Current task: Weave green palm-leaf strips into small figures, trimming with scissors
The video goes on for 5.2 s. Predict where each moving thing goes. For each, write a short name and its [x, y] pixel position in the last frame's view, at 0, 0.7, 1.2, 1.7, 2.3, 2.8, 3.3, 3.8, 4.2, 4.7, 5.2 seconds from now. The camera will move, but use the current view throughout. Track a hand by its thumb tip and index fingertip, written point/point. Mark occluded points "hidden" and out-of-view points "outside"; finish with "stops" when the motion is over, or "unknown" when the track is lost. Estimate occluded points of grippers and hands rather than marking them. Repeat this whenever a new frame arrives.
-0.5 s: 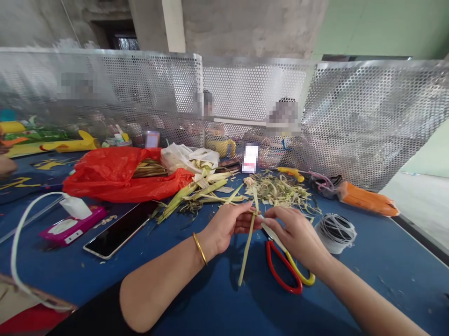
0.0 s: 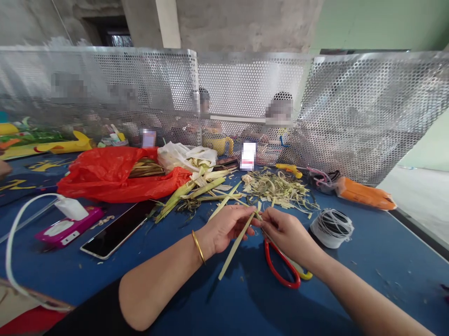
partly woven palm-leaf strips: [255, 215] [258, 221] [259, 221] [258, 225] [256, 216] [263, 230] [256, 222] [253, 215] [253, 216] [259, 218] [261, 219]
left hand: [259, 208]/[258, 216] [262, 223]/[258, 222] [261, 215]/[258, 223] [265, 222]/[259, 227] [258, 211]/[256, 219] [272, 229]/[262, 243] [256, 215]/[260, 227] [252, 211]/[259, 214] [259, 211]/[259, 213] [263, 213]/[258, 216] [268, 219]/[263, 219]
right hand: [262, 220]/[270, 231] [267, 225]/[268, 236] [271, 213]/[266, 212] [264, 218]/[264, 223] [264, 216]/[267, 221] [264, 217]/[263, 222] [266, 225]/[262, 227] [263, 227]/[256, 227] [261, 231]/[249, 223] [267, 216]/[262, 219] [261, 210]/[264, 219]

